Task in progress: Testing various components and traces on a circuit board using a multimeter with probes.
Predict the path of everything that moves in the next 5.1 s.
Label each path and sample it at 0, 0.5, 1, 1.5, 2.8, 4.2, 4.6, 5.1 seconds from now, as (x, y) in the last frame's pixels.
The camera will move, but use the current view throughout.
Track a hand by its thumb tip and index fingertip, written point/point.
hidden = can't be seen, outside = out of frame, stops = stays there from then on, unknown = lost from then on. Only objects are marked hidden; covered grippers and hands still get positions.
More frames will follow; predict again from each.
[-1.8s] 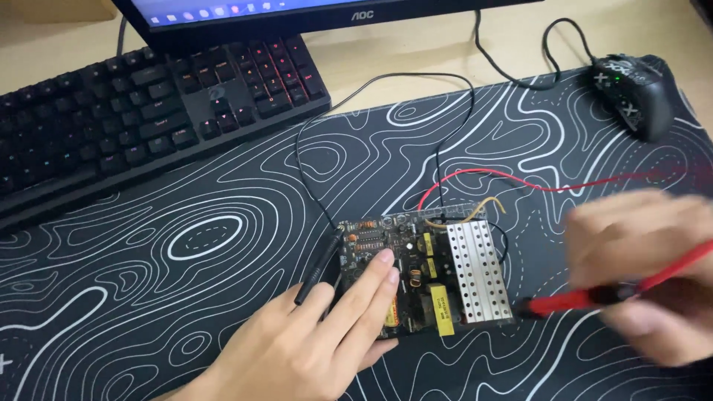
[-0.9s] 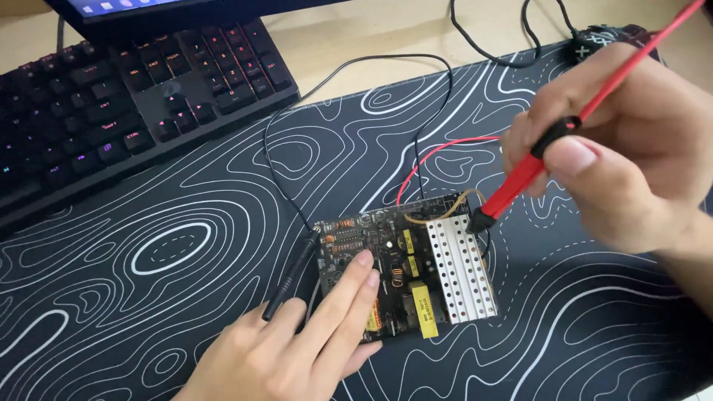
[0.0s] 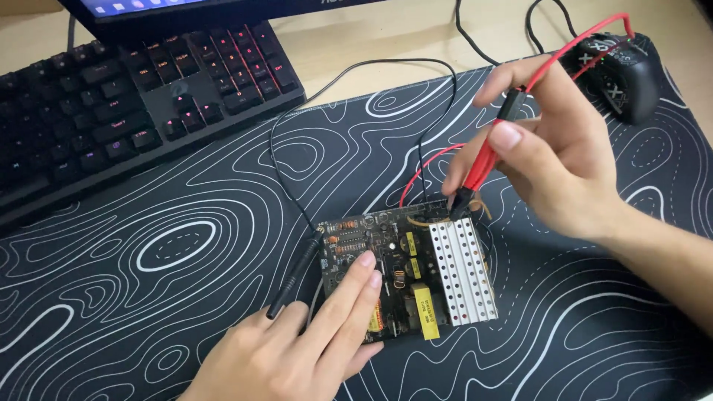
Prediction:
red multimeter probe: (483, 159) (439, 137) (386, 158) (392, 189) (398, 200) (400, 205) stops
left hand: (384, 335)/(367, 275) (385, 330)/(367, 278) (387, 331)/(374, 277) (385, 332)/(371, 277) (378, 324)/(372, 278) (374, 316)/(370, 293) stops
right hand: (498, 128)/(487, 109) (431, 151)/(431, 132) (383, 178)/(375, 174) (393, 219)/(375, 200) (403, 209)/(399, 201) (409, 203)/(403, 200) (408, 204)/(407, 201) (405, 213)/(396, 200)

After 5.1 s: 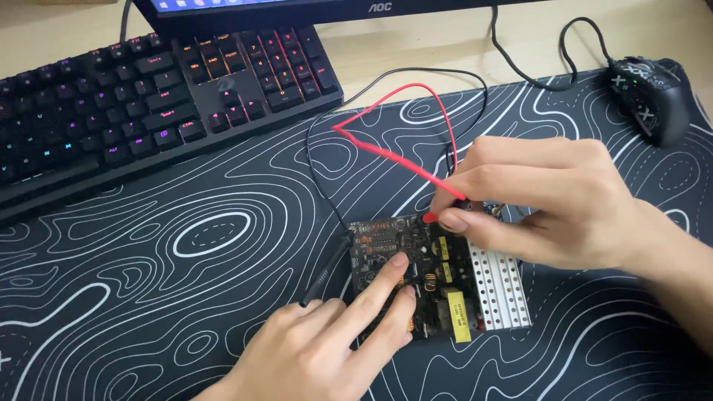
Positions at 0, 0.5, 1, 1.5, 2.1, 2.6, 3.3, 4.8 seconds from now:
red multimeter probe: (439, 215) (456, 204) (449, 200) (455, 202) (451, 205) (453, 201) (465, 165) (413, 163)
left hand: (400, 312)/(398, 294) (403, 313)/(398, 296) (403, 316)/(400, 295) (402, 317)/(399, 294) (400, 314)/(400, 296) (401, 315)/(400, 294) (404, 319)/(400, 293) (405, 337)/(406, 293)
right hand: (446, 218)/(436, 205) (466, 186)/(460, 189) (465, 195)/(453, 195) (465, 189)/(459, 192) (452, 193)/(448, 192) (455, 182)/(447, 184) (436, 193)/(448, 178) (404, 173)/(396, 176)

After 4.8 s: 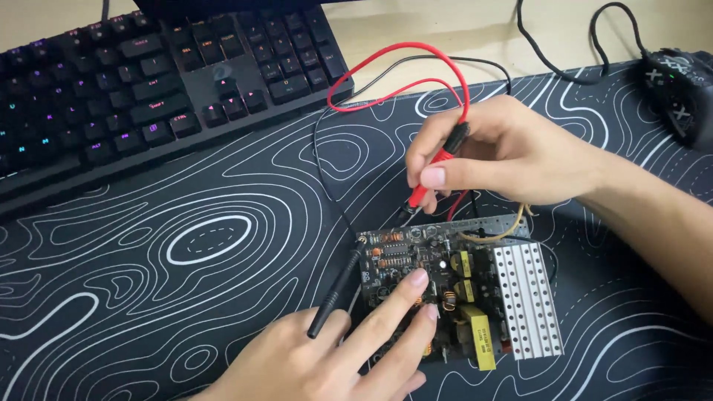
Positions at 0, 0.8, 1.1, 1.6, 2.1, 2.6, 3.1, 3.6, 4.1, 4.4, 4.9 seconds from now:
red multimeter probe: (435, 169) (415, 175) (387, 176) (391, 168) (390, 172) (390, 168) (383, 176) (398, 169) stops
left hand: (421, 356)/(423, 310) (414, 347)/(426, 312) (416, 342)/(418, 312) (391, 338)/(419, 317) stops
right hand: (425, 180)/(414, 182) (403, 167)/(408, 199) (368, 167)/(394, 199) (370, 158)/(396, 186) (371, 158)/(394, 187) (372, 155)/(393, 182) (364, 165)/(386, 192) (378, 155)/(399, 185) stops

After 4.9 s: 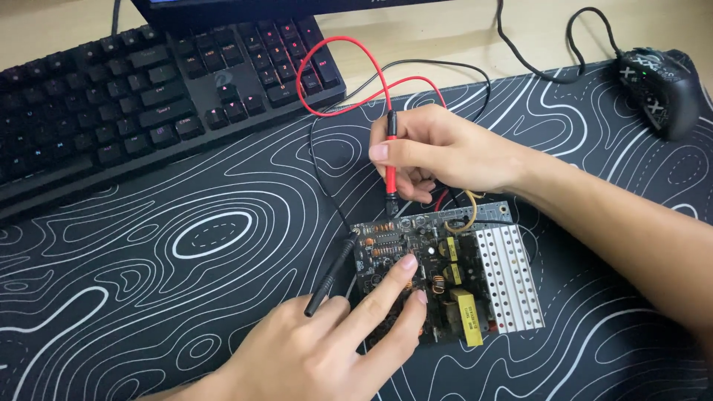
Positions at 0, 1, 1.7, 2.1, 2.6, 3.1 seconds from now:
left hand: (384, 319)/(413, 300) (386, 316)/(413, 304) (415, 325)/(405, 301) (411, 324)/(407, 301) stops
right hand: (370, 154)/(393, 182) (368, 152)/(391, 182) (375, 143)/(396, 177) (379, 142)/(399, 175) (376, 147)/(398, 174) (373, 149)/(398, 178)

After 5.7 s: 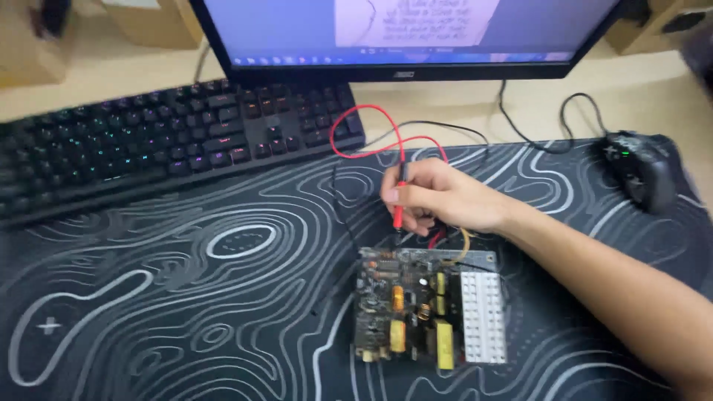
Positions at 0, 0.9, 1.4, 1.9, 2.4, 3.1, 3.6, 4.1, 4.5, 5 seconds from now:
red multimeter probe: (399, 206) (398, 195) (399, 202) (402, 203) (401, 202) (404, 203) (405, 206) (408, 204) (413, 198) (420, 201)
black multimeter probe: (333, 291) (333, 291) (333, 291) (333, 291) (327, 269) (322, 249) (326, 259) (323, 240) (325, 231) (324, 238)
left hand: (359, 363)/(373, 346) (241, 247)/(248, 244) unknown
right hand: (384, 194)/(387, 212) (387, 188)/(386, 205) (386, 189)/(390, 209) (388, 192)/(398, 216) (386, 195)/(399, 218) (388, 196)/(401, 212) (391, 199)/(401, 214) (395, 196)/(394, 212) (398, 189)/(395, 206) (405, 188)/(405, 208)

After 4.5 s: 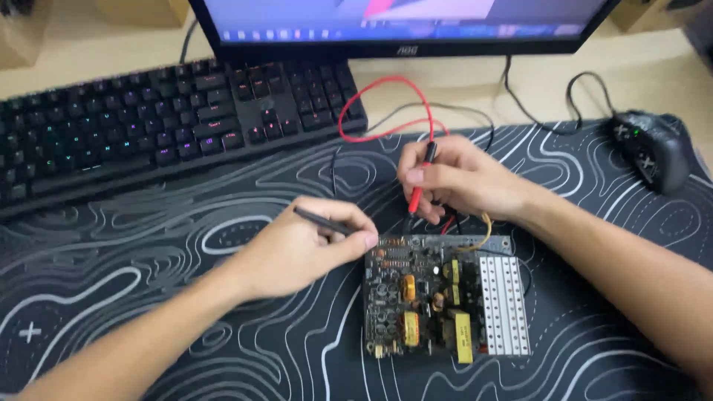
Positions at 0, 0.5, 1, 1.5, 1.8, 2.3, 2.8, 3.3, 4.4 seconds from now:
red multimeter probe: (420, 186) (428, 188) (447, 214) (444, 237) (441, 233) (456, 225) stops
black multimeter probe: (328, 224) (327, 231) (327, 232) (326, 229) (324, 231) (321, 233) (323, 234) (325, 236) (317, 237)
left hand: (367, 242)/(379, 247) (364, 244)/(377, 245) (370, 246)/(377, 252) (371, 244)/(375, 255) (371, 245)/(374, 257) (371, 247)/(374, 257) (370, 247)/(373, 256) (370, 249)/(372, 258) (360, 235)/(364, 250)
right hand: (404, 177)/(401, 195) (411, 175)/(412, 197) (434, 212)/(432, 219) (421, 247)/(434, 250) (418, 242)/(434, 248) (434, 228)/(447, 238) (432, 230)/(446, 240) (431, 237)/(448, 248) (434, 238)/(449, 242)

